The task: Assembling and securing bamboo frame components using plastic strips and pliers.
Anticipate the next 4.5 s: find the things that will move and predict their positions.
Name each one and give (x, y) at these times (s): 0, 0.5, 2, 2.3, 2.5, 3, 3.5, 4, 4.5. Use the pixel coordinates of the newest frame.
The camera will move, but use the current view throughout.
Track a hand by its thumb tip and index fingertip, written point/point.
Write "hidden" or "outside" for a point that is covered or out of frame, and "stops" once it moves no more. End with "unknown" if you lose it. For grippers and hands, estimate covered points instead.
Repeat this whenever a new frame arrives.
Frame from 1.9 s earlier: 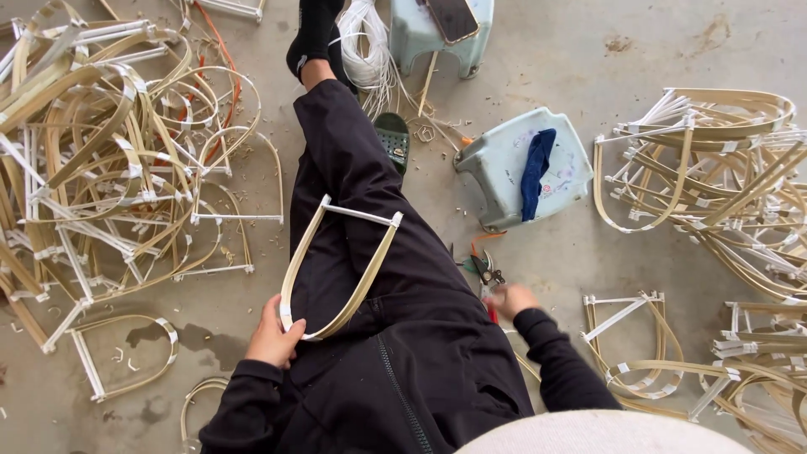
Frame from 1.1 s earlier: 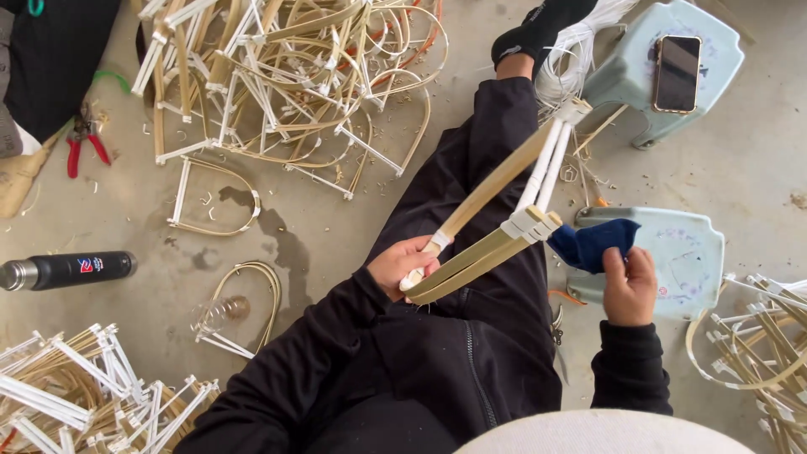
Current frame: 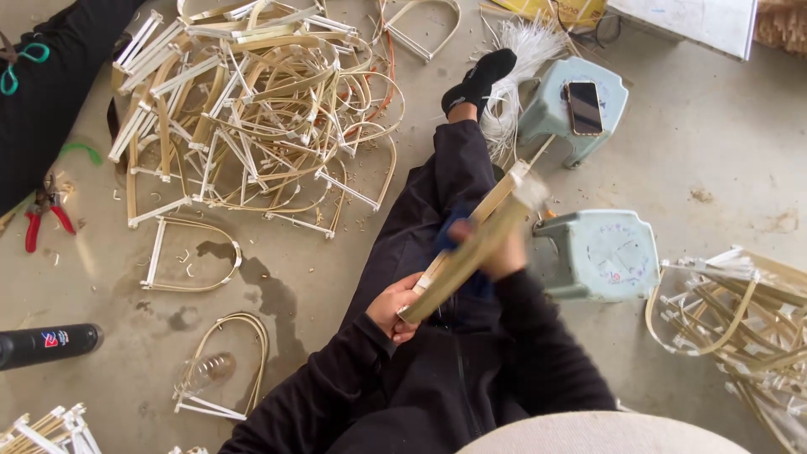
U-shaped bamboo frame with white crossbars: (477, 242) (464, 244) hidden (469, 252) (506, 241) (495, 250) (454, 242) (450, 315) (442, 298)
dark blue cloth: (456, 233) (484, 196) (446, 264) (443, 250) (480, 235) (454, 251) (467, 265) (451, 263) (483, 266)
right hand: (462, 237)/(475, 214) (492, 208)/(494, 196) (453, 253)/(456, 243) (460, 245)/(464, 235) (481, 239)/(487, 234) (451, 252)/(460, 248) (455, 257)/(456, 250) (450, 268)/(453, 261) (478, 249)/(474, 252)

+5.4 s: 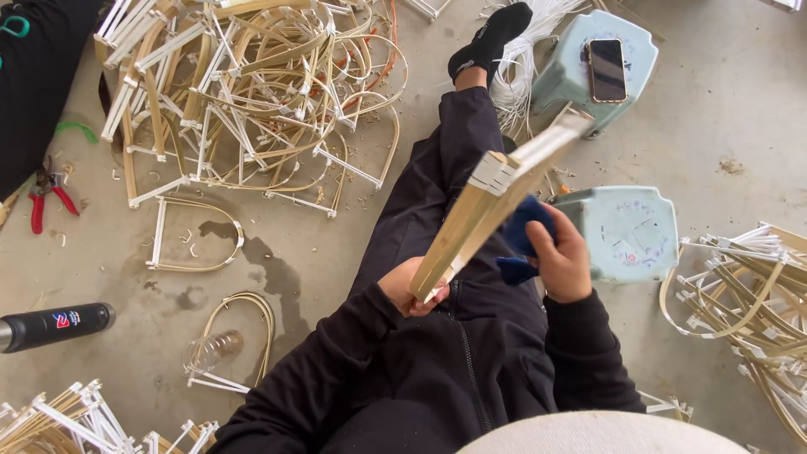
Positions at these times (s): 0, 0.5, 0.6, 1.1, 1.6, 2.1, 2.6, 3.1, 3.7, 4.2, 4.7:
U-shaped bamboo frame with white crossbars: (492, 204) (528, 243) (517, 236) (521, 224) (499, 235) (484, 245) (466, 251) (452, 205) (472, 262) (492, 283) (482, 264)
dark blue cloth: (525, 235) (501, 215) (463, 245) (494, 206) (502, 199) (498, 216) (532, 210) (625, 232) (639, 224) stops
left hand: (443, 278)/(447, 279) (446, 288)/(462, 257) (447, 281)/(462, 257) (443, 282)/(460, 252) (443, 287)/(463, 269) (437, 297)/(456, 285) (441, 307)/(456, 291) (432, 275)/(445, 252) (421, 239)/(403, 198) (429, 218)/(432, 201) (423, 194)/(428, 183)
right hand: (527, 228)/(522, 214) (485, 225)/(507, 206) (465, 242)/(483, 219) (475, 219)/(496, 195) (491, 213)/(502, 203) (500, 211)/(505, 203) (505, 221)/(514, 203) (603, 240)/(632, 229) (527, 270)/(517, 266) (525, 319)/(524, 302) (522, 323)/(531, 288)

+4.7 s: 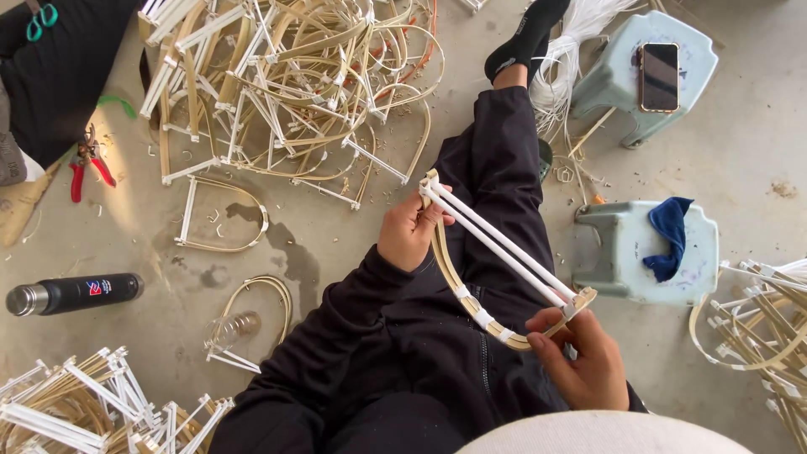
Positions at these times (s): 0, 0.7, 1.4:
U-shaped bamboo frame with white crossbars: (498, 271) (553, 438) hidden
left hand: (440, 200)/(447, 188) (372, 199)/(373, 192) (433, 271)/(432, 248)
right hand: (534, 336)/(546, 301) (581, 391)/(596, 387) (544, 407)/(550, 393)

